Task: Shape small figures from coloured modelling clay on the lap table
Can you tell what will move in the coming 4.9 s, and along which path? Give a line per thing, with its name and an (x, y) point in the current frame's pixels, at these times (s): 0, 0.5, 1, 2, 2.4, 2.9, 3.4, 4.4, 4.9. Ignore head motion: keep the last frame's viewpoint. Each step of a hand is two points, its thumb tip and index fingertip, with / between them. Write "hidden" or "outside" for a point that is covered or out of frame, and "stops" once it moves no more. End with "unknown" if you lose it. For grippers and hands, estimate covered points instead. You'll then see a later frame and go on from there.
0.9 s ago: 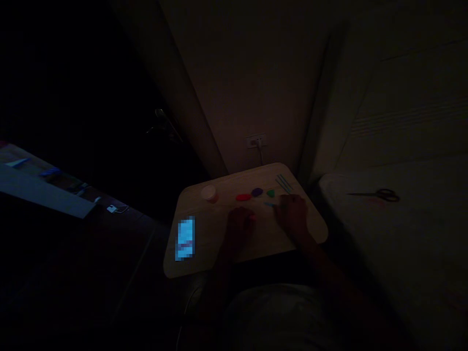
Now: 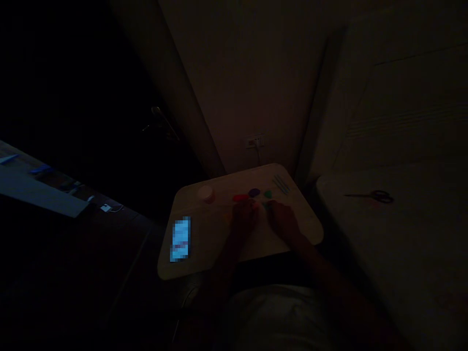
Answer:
right hand: (268, 209)/(267, 207) (267, 207)/(268, 206) (262, 211)/(263, 211) (258, 210)/(262, 212) (257, 211)/(259, 213) (260, 211)/(264, 209) (257, 213)/(261, 213) (259, 199)/(263, 209) (257, 202)/(261, 207)

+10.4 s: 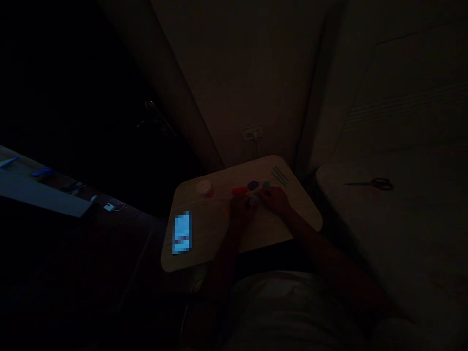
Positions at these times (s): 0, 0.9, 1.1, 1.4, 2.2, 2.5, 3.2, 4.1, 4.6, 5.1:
left hand: (255, 203)/(253, 203) (253, 201)/(253, 198) (251, 200)/(251, 196) (251, 198)/(251, 195) (252, 202)/(252, 197) (254, 201)/(254, 199) (245, 194)/(248, 192) (250, 201)/(251, 196) (248, 203)/(251, 199) (249, 213)/(254, 199)
right hand: (257, 192)/(261, 199) (259, 190)/(264, 199) (259, 189)/(265, 198) (260, 188)/(265, 197) (256, 195)/(261, 199) (258, 189)/(264, 198) (262, 184)/(265, 194) (261, 187)/(262, 195) (261, 185)/(261, 192) (265, 191)/(263, 193)

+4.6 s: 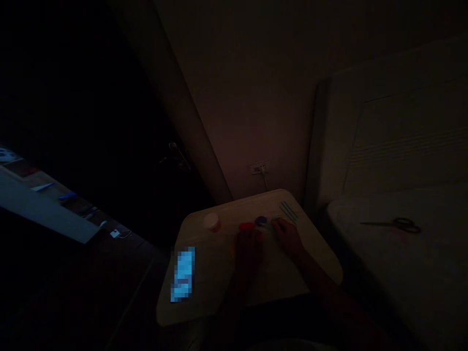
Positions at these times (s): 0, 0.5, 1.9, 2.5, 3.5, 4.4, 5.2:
teal sculpting tool: (268, 225) (271, 225) (269, 227) (269, 230) (269, 229) (267, 233) (267, 237)
left hand: (258, 239)/(261, 235) (260, 251)/(264, 236) (245, 249)/(250, 242) (249, 247)/(250, 241) (246, 240)/(250, 242) (258, 250)/(265, 237) (257, 252)/(265, 237)
right hand: (272, 220)/(272, 228) (275, 227)/(273, 229) (275, 230)/(272, 227) (276, 232)/(274, 229) (276, 232)/(275, 231) (271, 238)/(275, 240) (265, 243)/(266, 243)

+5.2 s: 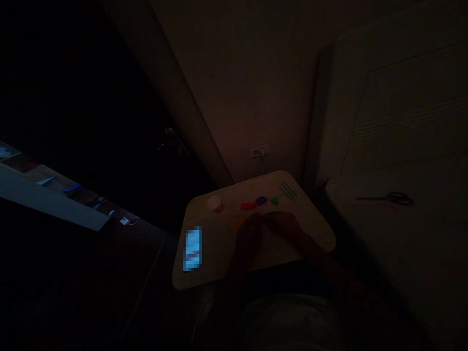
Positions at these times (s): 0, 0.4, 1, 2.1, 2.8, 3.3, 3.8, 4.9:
left hand: (258, 229)/(264, 215) (254, 224)/(258, 218) (252, 223)/(254, 219) (259, 228)/(264, 214) (258, 220)/(259, 213) (254, 221)/(259, 217) (254, 226)/(262, 215) (254, 226)/(262, 215)

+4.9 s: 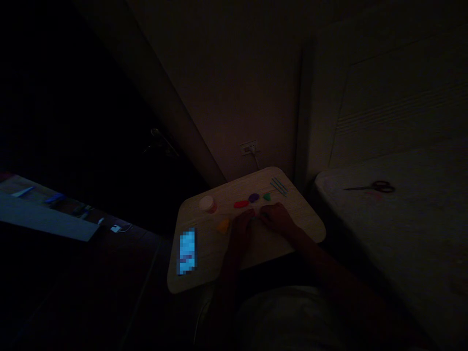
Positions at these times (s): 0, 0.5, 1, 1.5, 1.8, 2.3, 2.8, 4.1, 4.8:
right hand: (259, 215)/(262, 218) (258, 219)/(260, 217) (261, 218)/(261, 217) (261, 217)/(261, 217) (261, 217)/(261, 217) (262, 216)/(261, 216) (261, 216)/(262, 216) (262, 216)/(263, 216) (267, 208)/(267, 207)

